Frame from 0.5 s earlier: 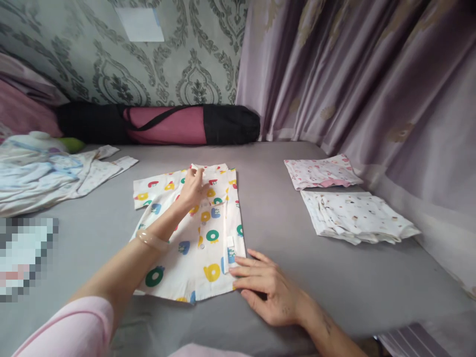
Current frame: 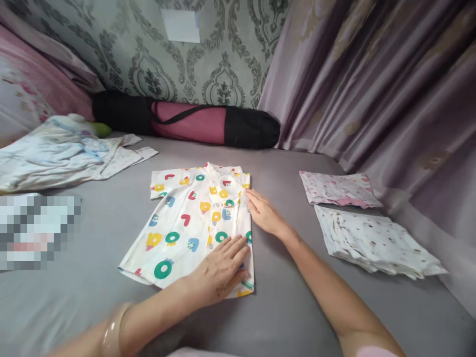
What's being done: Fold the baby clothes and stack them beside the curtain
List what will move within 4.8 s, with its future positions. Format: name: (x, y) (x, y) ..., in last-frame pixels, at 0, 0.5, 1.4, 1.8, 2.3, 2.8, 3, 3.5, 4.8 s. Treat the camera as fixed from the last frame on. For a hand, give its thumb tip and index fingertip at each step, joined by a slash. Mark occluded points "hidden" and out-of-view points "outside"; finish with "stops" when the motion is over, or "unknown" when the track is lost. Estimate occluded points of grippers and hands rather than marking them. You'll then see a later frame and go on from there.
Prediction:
left hand: (248, 274)/(253, 252) (253, 293)/(260, 259) (247, 290)/(252, 257) (249, 306)/(256, 268) (224, 245)/(224, 253) (178, 210)/(181, 211) (164, 206)/(163, 207) (157, 214)/(151, 221) (160, 221)/(151, 227)
right hand: (247, 203)/(241, 194) (226, 186)/(235, 175) (225, 178)/(231, 169) (214, 188)/(219, 177) (234, 210)/(238, 195) (227, 270)/(228, 240) (225, 307)/(220, 263) (220, 201)/(218, 190) (151, 182)/(150, 180)

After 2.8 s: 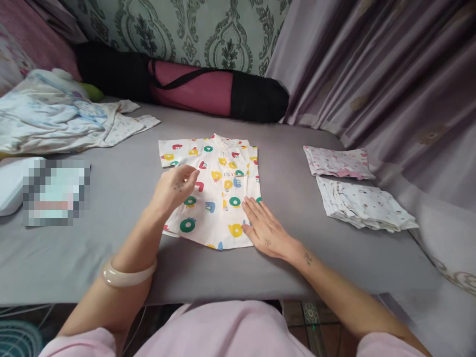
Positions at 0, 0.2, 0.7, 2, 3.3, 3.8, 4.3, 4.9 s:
white baby shirt with colorful letters: (211, 190) (211, 190) (213, 191) (215, 189) (230, 198) stops
left hand: (197, 174)/(198, 177) (181, 172)/(178, 174) (173, 180)/(167, 187) (177, 187)/(169, 191) (208, 186)/(206, 192) (210, 224)/(210, 219) (207, 221)/(207, 228) (207, 217)/(210, 200)
right hand: (244, 226)/(241, 204) (245, 252)/(237, 220) (234, 169)/(230, 160) (160, 151)/(159, 149) (241, 148)/(237, 144) (209, 137)/(205, 138) (207, 137)/(201, 137) (208, 144)/(205, 138)

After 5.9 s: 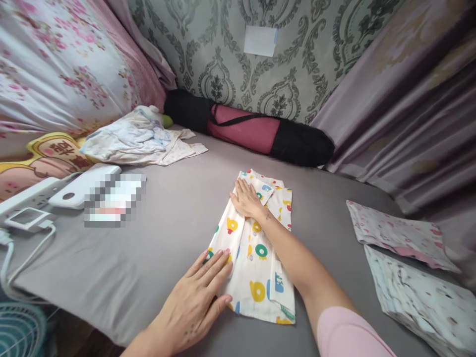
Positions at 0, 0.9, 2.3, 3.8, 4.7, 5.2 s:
white baby shirt with colorful letters: (257, 244) (255, 241) (257, 242) (258, 240) (264, 229) (262, 216)
left hand: (226, 297)/(235, 264) (182, 258)/(192, 245) (214, 281)/(227, 262) (211, 294)/(223, 286) (225, 250)/(235, 248) (238, 213)/(242, 210)
right hand: (231, 193)/(236, 182) (211, 226)/(220, 206) (265, 190)/(267, 182) (287, 328)/(273, 302) (297, 281)/(287, 280) (292, 231)/(286, 234)

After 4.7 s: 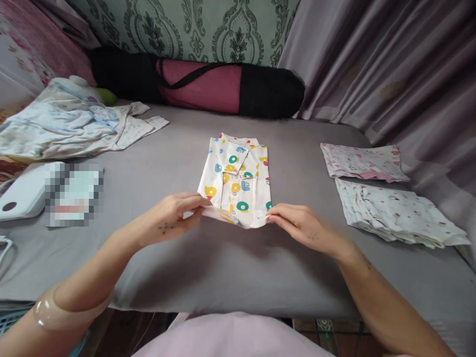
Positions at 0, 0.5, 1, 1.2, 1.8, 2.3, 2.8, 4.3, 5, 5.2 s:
white baby shirt with colorful letters: (237, 183) (236, 174) (236, 173) (237, 174) (236, 171) (235, 171) (233, 172) (236, 174) stops
left hand: (201, 211)/(213, 208) (211, 177)/(216, 174) (223, 201)/(226, 183) (223, 207)/(223, 187) (209, 198)/(211, 185) (203, 195)/(205, 183) (190, 190)/(194, 172) (215, 188)/(205, 173) (220, 205)/(223, 197) (217, 199)/(221, 199)
right hand: (272, 219)/(266, 221) (267, 180)/(264, 185) (249, 200)/(240, 184) (242, 203)/(231, 188) (228, 192)/(219, 180) (216, 192)/(209, 178) (198, 195)/(192, 180) (255, 187)/(261, 172) (243, 204)/(242, 196) (240, 211)/(239, 193)

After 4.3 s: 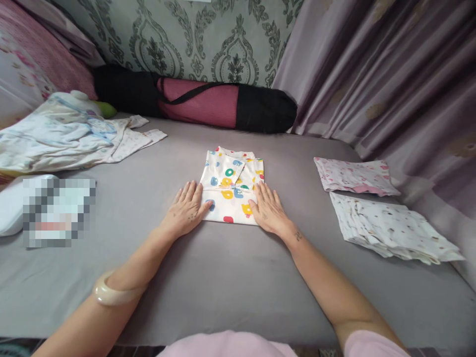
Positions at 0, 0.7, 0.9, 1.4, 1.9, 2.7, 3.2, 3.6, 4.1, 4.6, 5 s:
white baby shirt with colorful letters: (232, 187) (233, 187) (234, 188) (234, 184) (233, 185) (233, 220) (229, 208) stops
left hand: (211, 202)/(201, 186) (215, 220)/(219, 211) (213, 214)/(217, 213) (213, 215)/(217, 212) (194, 210)/(213, 197) (193, 222)/(186, 232) (204, 197)/(201, 189) (202, 195)/(195, 186) (209, 198)/(212, 185) (223, 208)/(220, 190) (219, 206)/(210, 187)
right hand: (251, 201)/(257, 185) (239, 219)/(238, 210) (235, 227)/(235, 208) (251, 215)/(244, 217) (266, 215)/(249, 198) (278, 235)/(279, 245) (258, 200)/(256, 195) (264, 199)/(262, 199) (251, 197)/(244, 183) (228, 210)/(229, 192) (239, 204)/(244, 187)

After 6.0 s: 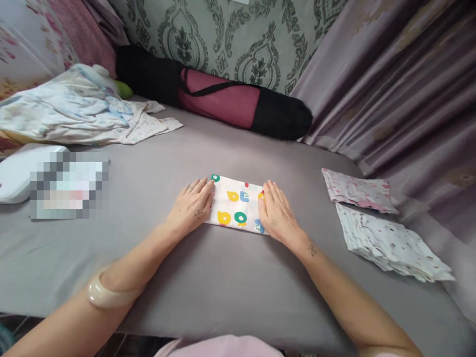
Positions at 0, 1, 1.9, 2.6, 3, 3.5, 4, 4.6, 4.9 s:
left hand: (212, 195)/(213, 184) (206, 196)/(213, 189) (196, 191)/(203, 187) (198, 192)/(205, 182) (223, 203)/(226, 188) (225, 208)/(227, 191) (215, 189)/(207, 188) (219, 187)/(212, 190) (224, 185)/(215, 178)
right hand: (263, 202)/(267, 185) (237, 201)/(238, 185) (216, 199)/(222, 181) (203, 196)/(209, 180) (235, 201)/(239, 184) (245, 202)/(251, 187) (279, 190)/(277, 199) (272, 200)/(276, 203) (271, 198)/(274, 198)

